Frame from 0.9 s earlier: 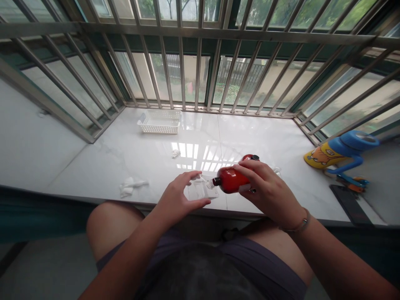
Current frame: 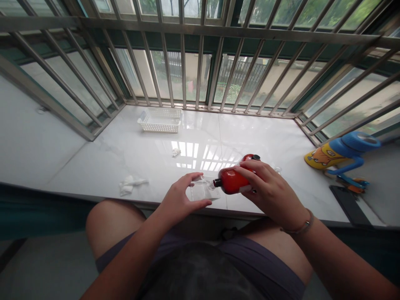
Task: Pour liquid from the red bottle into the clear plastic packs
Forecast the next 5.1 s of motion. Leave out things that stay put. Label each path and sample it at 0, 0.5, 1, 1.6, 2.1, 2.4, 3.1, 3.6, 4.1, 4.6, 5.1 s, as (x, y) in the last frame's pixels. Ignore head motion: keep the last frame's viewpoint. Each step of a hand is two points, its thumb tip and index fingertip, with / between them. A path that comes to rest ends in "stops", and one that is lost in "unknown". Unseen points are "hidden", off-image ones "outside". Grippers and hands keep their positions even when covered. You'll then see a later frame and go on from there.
left hand: (210, 202)/(204, 176) (210, 203)/(204, 177) (210, 204)/(204, 178) (208, 204)/(201, 179) (207, 205)/(200, 180) (207, 206)/(200, 181) (207, 206)/(201, 182) (207, 205)/(200, 182) stops

